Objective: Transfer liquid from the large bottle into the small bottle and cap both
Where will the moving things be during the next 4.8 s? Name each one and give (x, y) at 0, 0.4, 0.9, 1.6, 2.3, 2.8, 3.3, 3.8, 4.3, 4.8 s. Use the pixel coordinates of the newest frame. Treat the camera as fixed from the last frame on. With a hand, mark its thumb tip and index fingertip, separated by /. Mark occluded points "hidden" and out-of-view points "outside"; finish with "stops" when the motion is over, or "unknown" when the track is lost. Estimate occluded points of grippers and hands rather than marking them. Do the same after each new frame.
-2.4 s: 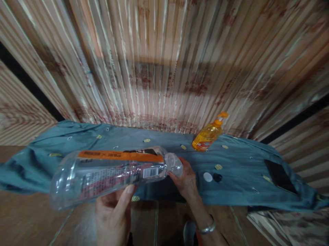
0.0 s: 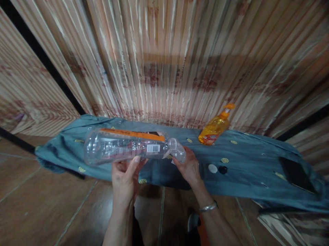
large clear bottle with orange label: (126, 146) (126, 146) (128, 143) (128, 141) (123, 145) (120, 149) stops
left hand: (140, 153)/(132, 153) (139, 154)/(130, 151) (141, 152)/(131, 149) (140, 151)/(130, 150) (136, 154)/(129, 155) (135, 158)/(127, 160) (135, 158)/(127, 160) (134, 159)/(128, 158) (129, 158)/(122, 158) (132, 159)/(123, 165)

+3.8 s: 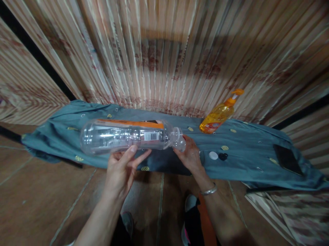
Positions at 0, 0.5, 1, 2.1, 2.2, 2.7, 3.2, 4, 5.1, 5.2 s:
large clear bottle with orange label: (125, 136) (120, 136) (122, 136) (120, 135) (119, 136) (118, 136) stops
left hand: (140, 145)/(131, 145) (133, 144)/(125, 145) (137, 145)/(126, 152) (140, 146)/(132, 144) (140, 145)/(132, 144) (141, 146)/(133, 145) (143, 146)/(133, 145) (142, 146)/(132, 148) (144, 146)/(133, 146) (143, 147)/(134, 146)

